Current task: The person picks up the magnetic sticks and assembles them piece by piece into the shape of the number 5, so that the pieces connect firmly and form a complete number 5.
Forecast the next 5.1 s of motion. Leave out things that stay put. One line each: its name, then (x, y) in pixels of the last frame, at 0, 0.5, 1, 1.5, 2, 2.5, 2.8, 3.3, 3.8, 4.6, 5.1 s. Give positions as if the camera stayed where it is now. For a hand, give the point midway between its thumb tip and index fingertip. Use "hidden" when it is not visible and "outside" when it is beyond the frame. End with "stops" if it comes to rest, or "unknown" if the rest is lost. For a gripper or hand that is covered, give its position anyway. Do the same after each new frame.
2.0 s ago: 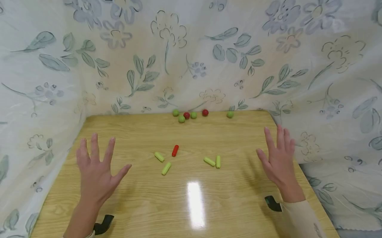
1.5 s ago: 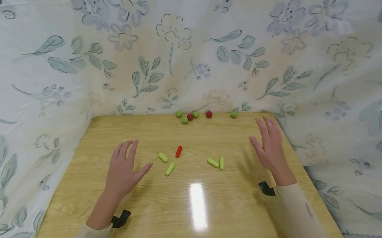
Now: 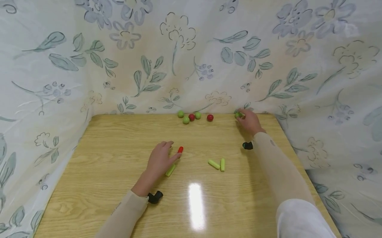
green magnetic ball: (238, 114) (237, 117) (227, 119) (217, 127) (212, 134) (209, 138) stops
red magnetic stick: (180, 151) (180, 151) (180, 151) (180, 151) (180, 151) (180, 151) (180, 151) (180, 150) (180, 150) (181, 146) (183, 142)
left hand: (178, 149) (177, 149) (177, 149) (179, 150) (181, 150) (181, 150) (180, 150) (181, 151) (179, 153) (180, 147) (183, 143)
right hand: (239, 115) (238, 115) (228, 119) (218, 127) (213, 135) (210, 138) stops

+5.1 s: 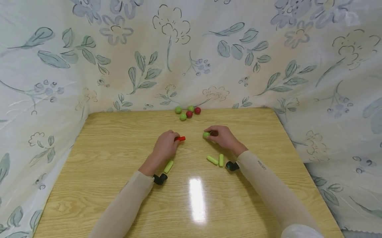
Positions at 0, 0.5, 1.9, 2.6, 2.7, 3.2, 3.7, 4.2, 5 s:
green magnetic ball: (206, 135) (206, 135) (200, 136) stops
red magnetic stick: (181, 139) (185, 136) (190, 134) stops
left hand: (181, 141) (184, 138) (190, 135) (190, 135) (190, 136) (189, 137) (185, 126) (182, 116) (185, 116)
right hand: (207, 135) (206, 135) (200, 136) stops

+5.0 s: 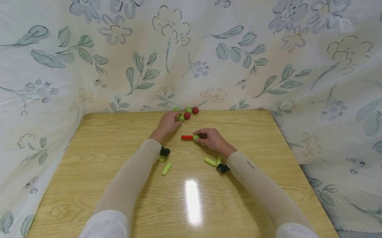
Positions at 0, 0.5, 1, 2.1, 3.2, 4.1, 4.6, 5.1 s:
green magnetic ball: (181, 118) (180, 120) (178, 122) (175, 132) (180, 133) stops
left hand: (183, 117) (182, 120) (181, 122) (178, 132) (182, 133) stops
right hand: (195, 138) (195, 138) (195, 138) (197, 134) (197, 132) (201, 131) (206, 149) (207, 161)

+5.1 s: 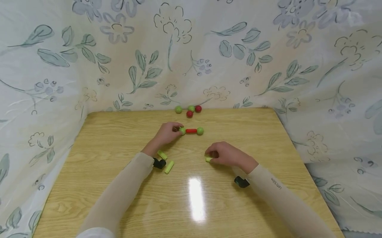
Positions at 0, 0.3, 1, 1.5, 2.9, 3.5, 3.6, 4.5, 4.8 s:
light green magnetic stick: (209, 159) (210, 160) (209, 159) (208, 157) (205, 155) (193, 147) (191, 145) (183, 140) (183, 139)
right hand: (209, 159) (210, 160) (210, 161) (208, 159) (206, 156) (195, 148) (193, 147) (184, 140) (184, 139)

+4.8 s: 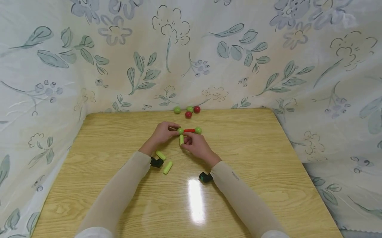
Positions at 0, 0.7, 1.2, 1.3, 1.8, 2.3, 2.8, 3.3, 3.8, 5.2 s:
right hand: (183, 140) (178, 144) (180, 142) (180, 142) (180, 142) (182, 139) (194, 126) (198, 115) (196, 114) (189, 114)

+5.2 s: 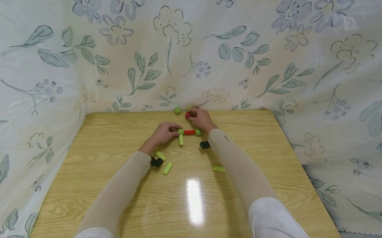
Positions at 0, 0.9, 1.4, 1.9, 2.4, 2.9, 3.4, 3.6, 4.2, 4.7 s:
red magnetic ball: (189, 116) (190, 115) (191, 118) (194, 120) (194, 125) (193, 132) (190, 139) (189, 142) (185, 147) (183, 149)
right hand: (189, 115) (191, 116) (192, 117) (195, 120) (196, 125) (194, 133) (191, 140) (190, 143) (186, 149) (185, 150)

